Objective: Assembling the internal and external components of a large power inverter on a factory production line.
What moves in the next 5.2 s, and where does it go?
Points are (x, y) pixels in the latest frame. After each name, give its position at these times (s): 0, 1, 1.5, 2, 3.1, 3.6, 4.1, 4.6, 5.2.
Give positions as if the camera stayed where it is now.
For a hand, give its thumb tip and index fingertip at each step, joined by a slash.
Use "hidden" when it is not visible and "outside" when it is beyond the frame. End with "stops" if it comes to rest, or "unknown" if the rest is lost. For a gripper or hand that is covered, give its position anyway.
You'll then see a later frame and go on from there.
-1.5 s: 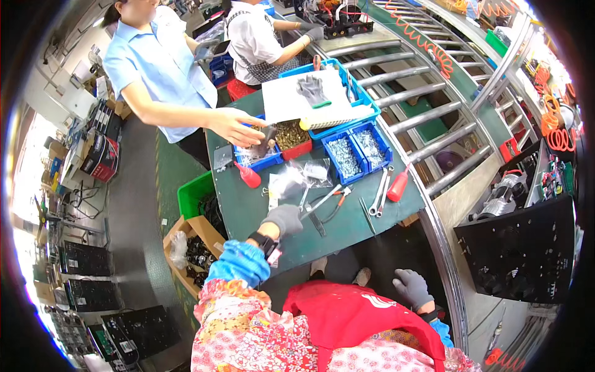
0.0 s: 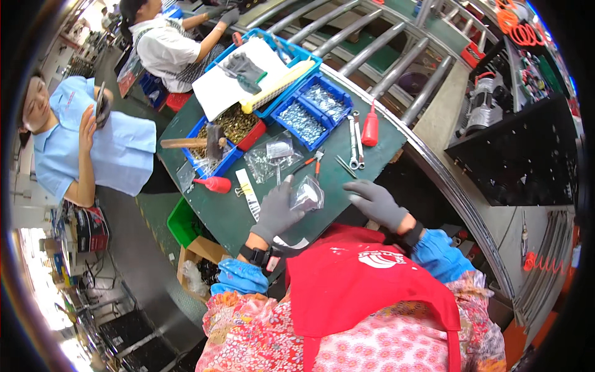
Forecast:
crumpled clear plastic bag: (307, 194) (232, 139) (199, 125) stops
clear zip bag: (271, 158) (271, 158) (264, 164) (268, 164) (280, 167) (272, 172) (262, 183) (256, 189) (253, 215)
stack of silver labels: (279, 149) (279, 149) (276, 156) (279, 154) (301, 160) (294, 165) (278, 175) (280, 182) (278, 201)
left hand: (303, 211)/(290, 177) (239, 147)/(236, 141) (210, 127)/(191, 134) (272, 166)/(268, 164) (269, 176)/(271, 170) (261, 181)/(266, 179) (274, 186)/(273, 187) (281, 188)/(278, 191) (246, 214)/(258, 208)
right hand: (352, 200)/(347, 189) (298, 169)/(302, 152) (286, 166)/(285, 151) (293, 161)/(285, 151) (324, 148)/(320, 150) (317, 152)/(317, 148) (289, 173)/(289, 172) (299, 191)/(290, 182) (281, 204)/(272, 191)

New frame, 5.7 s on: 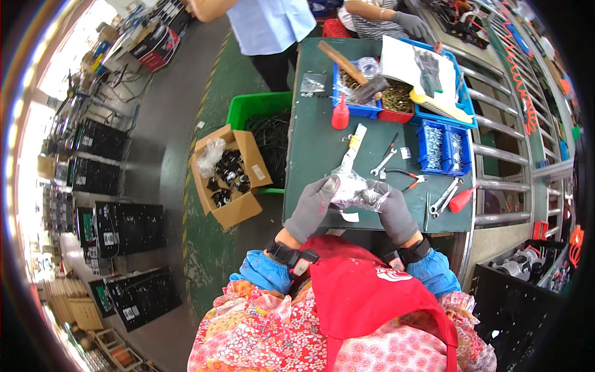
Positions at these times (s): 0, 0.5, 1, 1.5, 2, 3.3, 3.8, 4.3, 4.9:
clear zip bag: (355, 192) (231, 184) (228, 121) hidden hidden hidden hidden hidden hidden
stack of silver labels: (368, 196) (352, 189) (370, 173) (442, 193) (452, 186) (463, 173) (458, 173) (451, 177) (438, 184)
left hand: (336, 180)/(346, 181) (235, 204)/(232, 200) (338, 179)/(337, 163) (398, 191)/(410, 169) (414, 204)/(423, 189) (426, 183)/(435, 162) (431, 170)/(437, 161) (431, 183)/(437, 173) (416, 185)/(421, 172)
right hand: (366, 194)/(361, 185) (378, 188)/(372, 191) (386, 189)/(382, 180) (434, 207)/(431, 195) (451, 197)/(442, 187) (448, 186)/(465, 171) (447, 193)/(453, 176) (439, 194)/(445, 182) (430, 197)/(435, 189)

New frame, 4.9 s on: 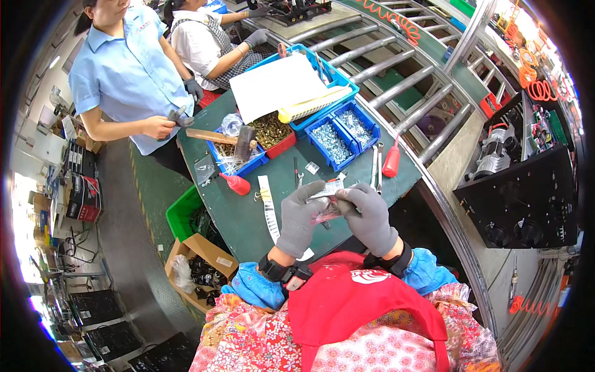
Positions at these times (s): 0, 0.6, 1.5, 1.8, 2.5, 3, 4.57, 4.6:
stack of silver labels: (328, 200) (328, 196) (325, 195) (344, 189) (317, 184) (281, 164) stops
silver rating label: hidden hidden hidden (355, 180) (353, 188) (381, 164) (522, 260) (522, 260)
left hand: (324, 202)/(324, 185) (329, 200)/(330, 185) (305, 184)/(319, 179) (292, 162)/(300, 167) (305, 172)/(311, 178) (379, 182)/(380, 181) (519, 255)/(516, 253) (519, 255)/(515, 253)
right hand: (343, 202)/(341, 193) (344, 202)/(344, 191) (346, 200)/(347, 194) (378, 183)/(374, 179) (373, 185)/(367, 184) (396, 187)/(387, 183) (525, 269)/(527, 260) (525, 269)/(527, 259)

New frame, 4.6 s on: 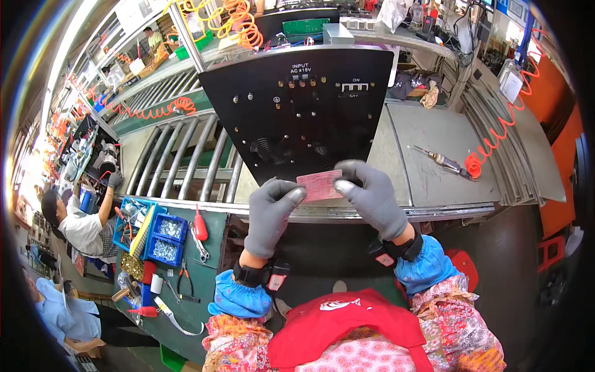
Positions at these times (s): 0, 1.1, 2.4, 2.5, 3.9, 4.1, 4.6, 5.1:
silver rating label: (320, 185) (391, 176) (361, 151) (361, 151) (350, 109) stops
left hand: (299, 193)/(300, 193) (354, 95)/(349, 112) (340, 156)/(343, 157) (341, 156)/(344, 157) (336, 117)/(332, 118) (336, 116)/(332, 118) stops
right hand: (339, 185)/(337, 172) (408, 181)/(407, 178) (381, 152)/(378, 146) (380, 151)/(378, 146) (363, 114)/(376, 96) stops

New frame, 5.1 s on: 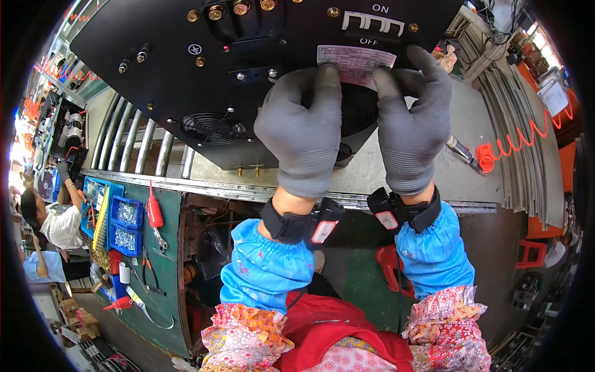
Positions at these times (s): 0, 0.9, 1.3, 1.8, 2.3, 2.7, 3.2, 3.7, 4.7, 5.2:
metal tweezers: hidden hidden hidden (171, 244) (171, 244) (172, 246) (167, 265) (155, 259) (153, 266) (152, 269)
small sticker backing sheet: (134, 262) (134, 262) (134, 262) (134, 262) (134, 262) (134, 262) (146, 266) (143, 269) (149, 266) (148, 268)
left hand: (331, 72)/(322, 79) (330, 88)/(344, 59) (248, 266)/(251, 267) (196, 340)/(197, 335) (175, 324)/(165, 318) (132, 290)/(127, 284) (145, 269)/(142, 260) (154, 277)/(154, 272) (150, 269)/(149, 263) (148, 273)/(148, 263)
right hand: (377, 75)/(410, 52) (418, 95)/(403, 85) (277, 226)/(275, 212) (182, 297)/(181, 288) (182, 249)/(176, 238) (182, 249)/(180, 244) (171, 271)/(175, 270) (158, 262)/(155, 255) (155, 269)/(154, 266) (153, 270)/(157, 268)

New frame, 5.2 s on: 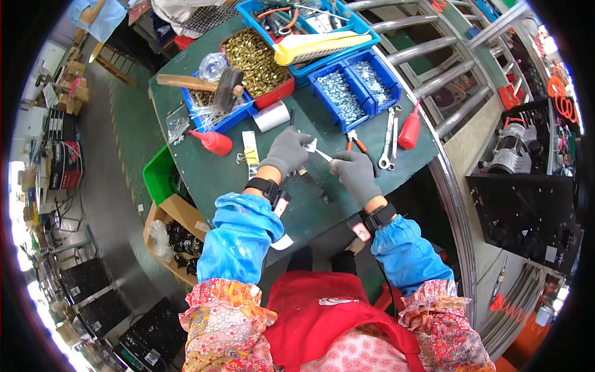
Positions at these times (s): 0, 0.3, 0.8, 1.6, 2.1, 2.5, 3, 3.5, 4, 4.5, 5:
metal tweezers: (325, 156) (376, 172) (548, 287) hidden hidden hidden hidden hidden (562, 262) (443, 222) (282, 143)
small white sticker: (312, 149) (343, 156) (537, 241) (567, 193) (568, 194) (569, 194) (570, 197) (569, 198) (567, 193) (567, 201) (567, 201)
small sticker backing sheet: (310, 145) hidden hidden hidden hidden hidden hidden hidden hidden (332, 159) (332, 159)
left hand: (302, 149)/(311, 139) (304, 148)/(304, 140) (408, 145)/(405, 127) unknown
right hand: (334, 162)/(332, 161) (393, 192)/(392, 183) (542, 292)/(545, 288) unknown

